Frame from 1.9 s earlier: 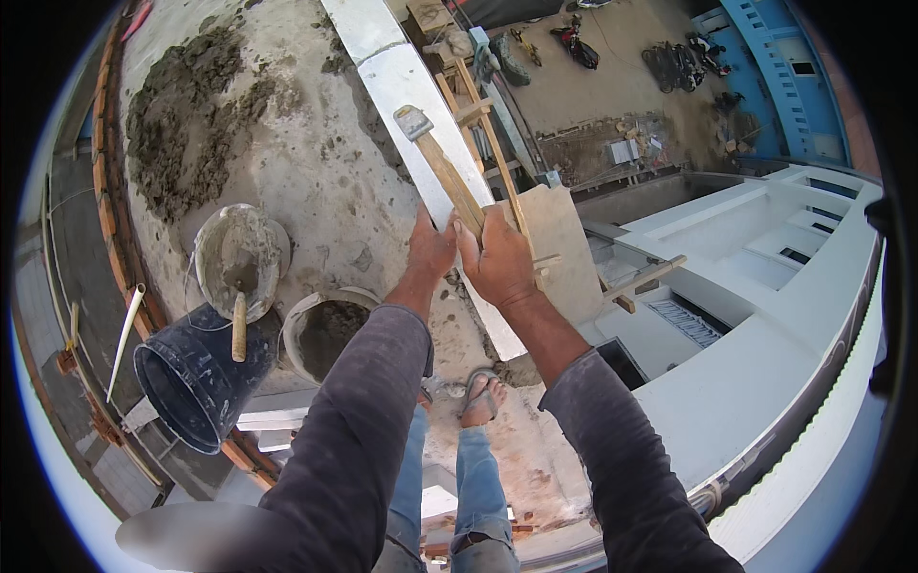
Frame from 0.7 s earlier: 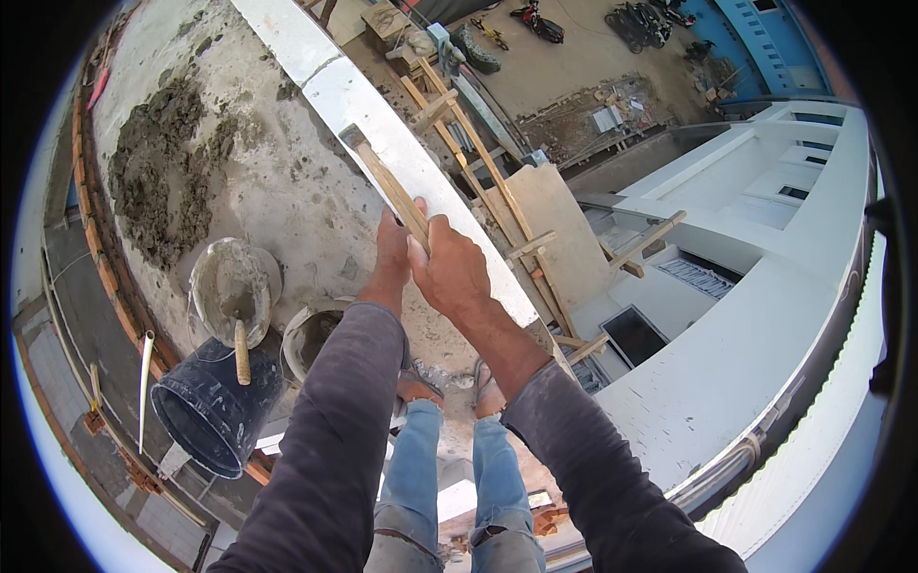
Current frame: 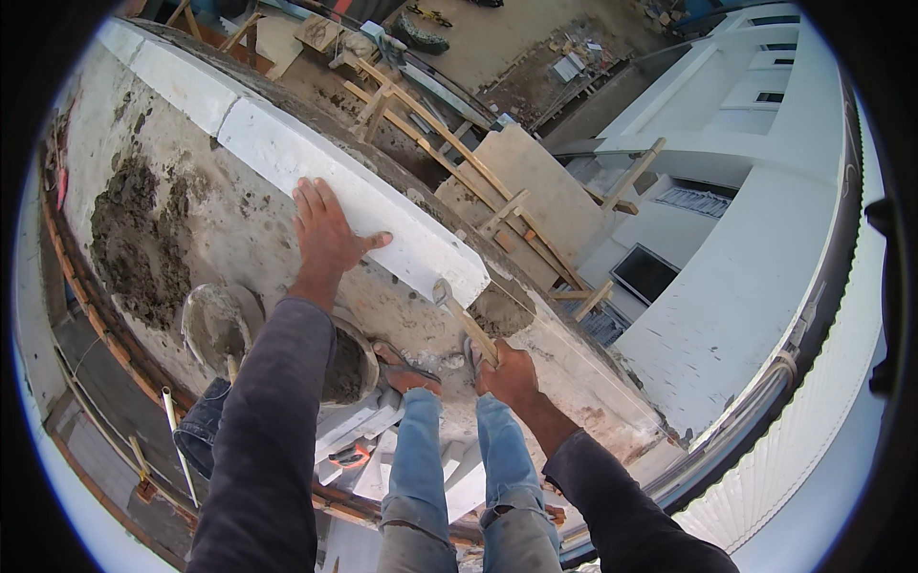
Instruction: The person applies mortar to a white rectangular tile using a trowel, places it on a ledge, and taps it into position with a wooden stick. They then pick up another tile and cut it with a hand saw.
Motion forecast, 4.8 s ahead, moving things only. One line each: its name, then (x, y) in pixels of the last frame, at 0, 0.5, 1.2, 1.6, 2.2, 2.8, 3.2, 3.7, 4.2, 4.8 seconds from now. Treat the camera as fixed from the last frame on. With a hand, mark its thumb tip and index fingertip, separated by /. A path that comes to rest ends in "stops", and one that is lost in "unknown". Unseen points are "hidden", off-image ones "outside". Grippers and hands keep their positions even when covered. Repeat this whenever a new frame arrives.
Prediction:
wooden-handled hammer: (468, 327) (451, 324) (477, 406) (380, 294) (235, 192) stops
mortar trowel: (229, 358) (229, 358) (229, 358) (229, 358) (240, 358) (322, 229) (501, 225) (473, 228) (462, 205) (407, 164)
left hand: (385, 237)/(315, 181) (386, 238)/(316, 181) (387, 268)/(323, 229) (288, 412)/(292, 415) (282, 441)/(305, 432) (408, 537)/(378, 501) (404, 526)/(369, 489) (402, 523)/(370, 487) stops
right hand: (482, 364)/(492, 356) (469, 346)/(479, 330) (485, 433)/(499, 422) (372, 346)/(384, 327) (253, 406)/(262, 392) (340, 294)/(355, 267) (525, 248)/(532, 241) (494, 250)/(501, 243) (485, 234)/(496, 222) (425, 180)/(441, 172)

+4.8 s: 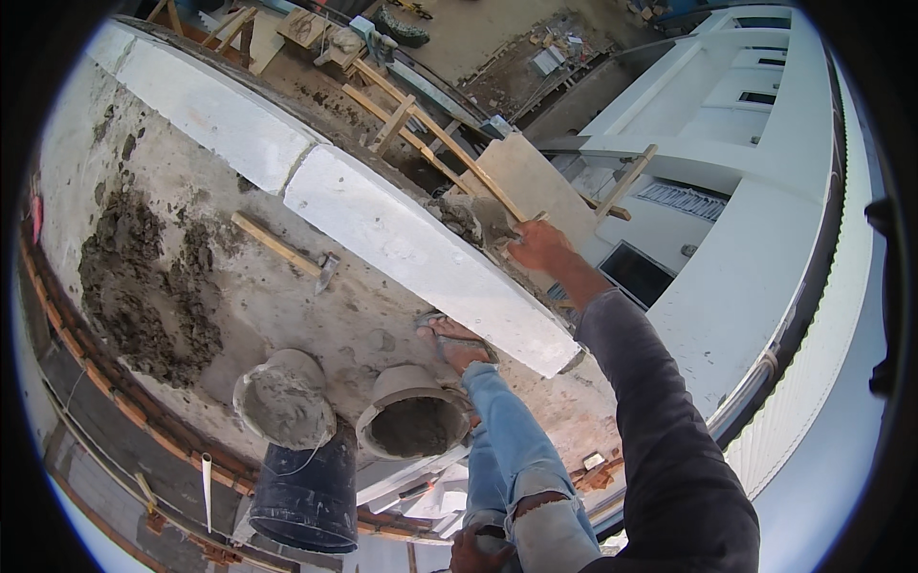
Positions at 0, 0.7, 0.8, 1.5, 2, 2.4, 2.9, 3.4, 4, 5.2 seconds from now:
mortar trowel: (485, 222) (434, 184) (427, 173) (408, 158) (357, 422) outside (441, 394) (302, 202) (378, 228) (348, 195)
left hand: (513, 547)/(481, 525) (508, 548)/(479, 527) (507, 548)/(479, 527) (519, 547)/(481, 525) (529, 531)/(497, 517) (395, 531)/(373, 535) (321, 505)/(326, 501) (324, 522)/(324, 516) (321, 521)/(323, 515) (317, 524)/(325, 516)
right hand: (509, 244)/(518, 231) (464, 212)/(471, 197) (452, 198)/(460, 185) (450, 185)/(453, 176) (443, 493)/(435, 482) outside (474, 434)/(480, 428) (322, 246)/(330, 247) (398, 280)/(416, 268) (365, 246)/(382, 232)

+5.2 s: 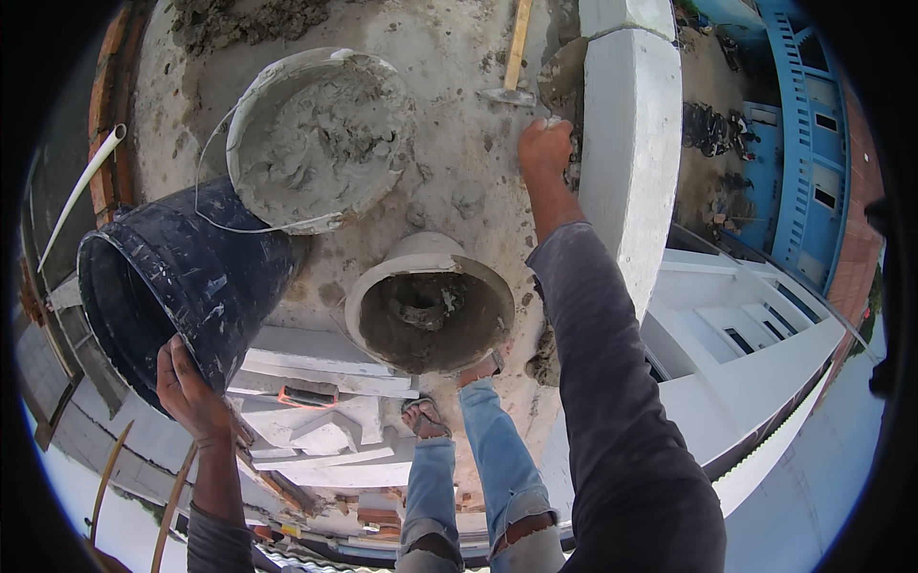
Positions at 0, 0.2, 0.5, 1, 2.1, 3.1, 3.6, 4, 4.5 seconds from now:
mortar trowel: (561, 83) (558, 185) (550, 278) (428, 328) (516, 375) (563, 62) (561, 228) (553, 340) (499, 324)
left hand: (171, 341)/(190, 339) (170, 334)/(188, 335) (167, 317)/(185, 320) (178, 307)/(185, 308) (182, 306)/(191, 311) (195, 343)/(203, 343) (187, 319)/(193, 325) (183, 307)/(186, 307) (195, 312)/(204, 315)
right hand: (536, 122)/(553, 131) (534, 223)/(554, 225) (530, 315)/(545, 319) (440, 395)/(440, 391) (494, 390)/(498, 392) (518, 88)/(539, 102) (524, 255)/(541, 264) (512, 361)/(521, 366) (500, 402)/(515, 391)

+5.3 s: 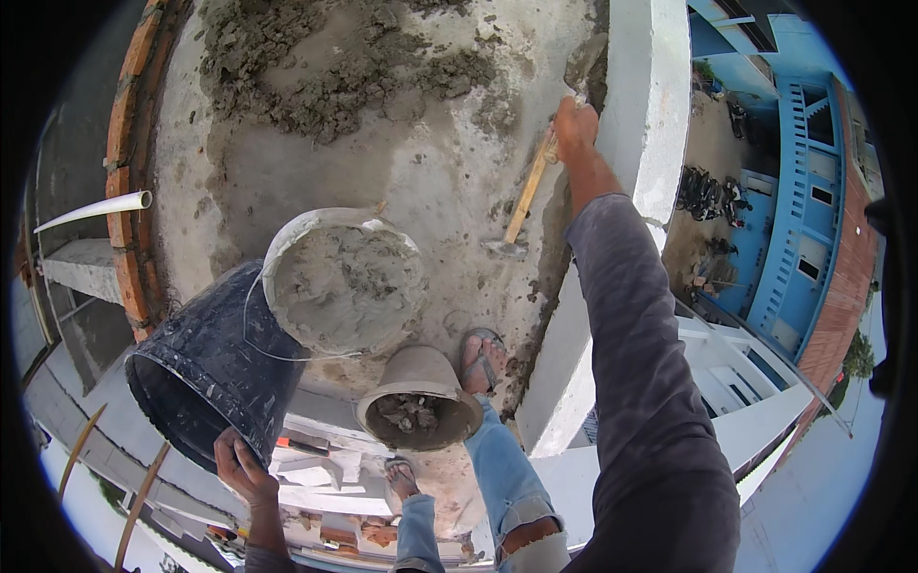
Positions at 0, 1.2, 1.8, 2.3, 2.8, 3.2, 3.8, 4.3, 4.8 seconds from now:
mortar trowel: (582, 72) (461, 407) (452, 439) stops
small white block offcut: (312, 469) (312, 469) (312, 469) (312, 469) (312, 469) (312, 469) (312, 469) (310, 437) (308, 417)
left hand: (235, 442)/(239, 433) (325, 511)/(295, 499) outside outside outside outside (274, 489)/(262, 481) (272, 484)/(261, 473) (272, 482)/(260, 472)
right hand: (565, 103)/(565, 116) (480, 460)/(490, 456) outside outside outside outside (344, 455)/(319, 443) (329, 450)/(301, 442) (320, 454)/(290, 442)

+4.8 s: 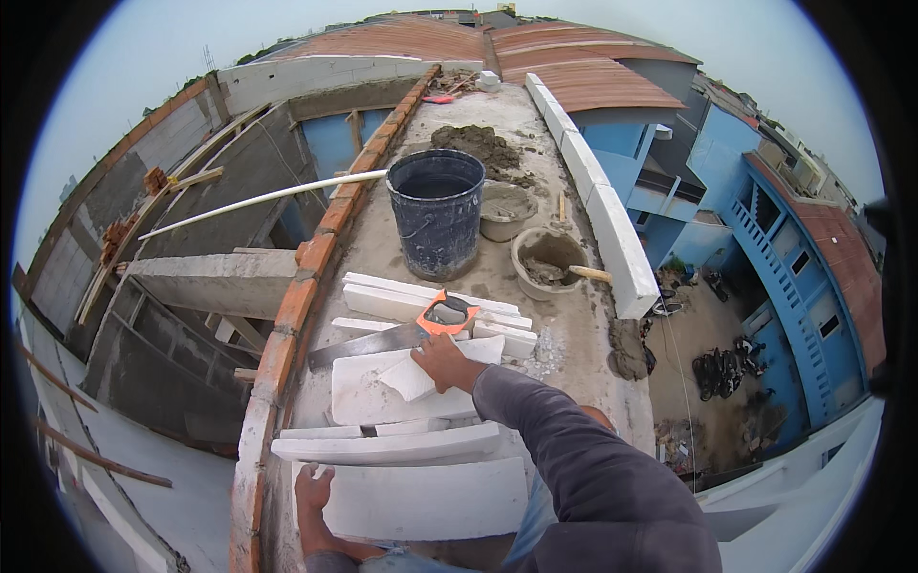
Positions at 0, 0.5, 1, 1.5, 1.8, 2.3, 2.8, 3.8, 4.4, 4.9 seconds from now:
orange-handled hand saw: (402, 337) (402, 337) (402, 337) (402, 337) (402, 337) (402, 337) (402, 337) (402, 337) (418, 330) (443, 320)
large white rectangular block: (419, 499) (416, 501) (414, 501) (395, 469) (406, 420) (414, 420) (415, 427) (427, 425) (424, 416) (429, 411)
stained white slab: (380, 391) (412, 385) (415, 384) (415, 384) (415, 384) (453, 371) (457, 387) hidden (351, 420) (351, 420)
small white block offcut: (430, 370) (419, 273) stops
left hand: (330, 469)/(313, 466) (321, 475)/(298, 482) (318, 473)/(295, 486) (275, 440)/(261, 447) (326, 336)/(294, 333) (386, 445)/(374, 463) (423, 487)/(445, 480) (428, 466)/(418, 465) (420, 436)/(388, 451) (430, 431)/(399, 446)
right hand: (443, 386)/(418, 350) (488, 382)/(512, 373) (508, 453)/(525, 464) (532, 427)/(545, 436) (527, 436)/(529, 448) (496, 370)/(512, 357) (478, 373)/(495, 362) (454, 410)/(451, 424) (464, 310)/(472, 291) (527, 306)/(529, 300)

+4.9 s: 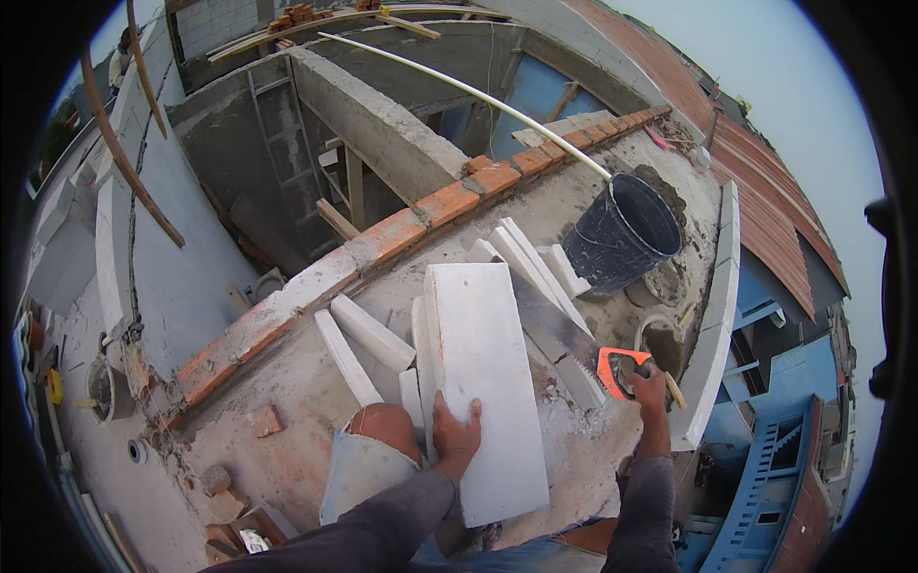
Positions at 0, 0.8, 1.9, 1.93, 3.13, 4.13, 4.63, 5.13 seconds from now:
orange-handled hand saw: (567, 332) (509, 362) (510, 338) (515, 362) (523, 386) (525, 380) (533, 394) (539, 399)
left hand: (477, 405)/(437, 394) (478, 401)/(428, 386) (481, 404)/(430, 389) (482, 404)/(430, 389) (480, 401)/(428, 382) stops
right hand: (630, 379)/(633, 375) (512, 434)/(519, 437) (521, 418)/(525, 419) (525, 435)/(529, 435) (541, 476)/(545, 479) (541, 464)/(543, 465) (522, 474)/(533, 477) (558, 455)/(566, 449)

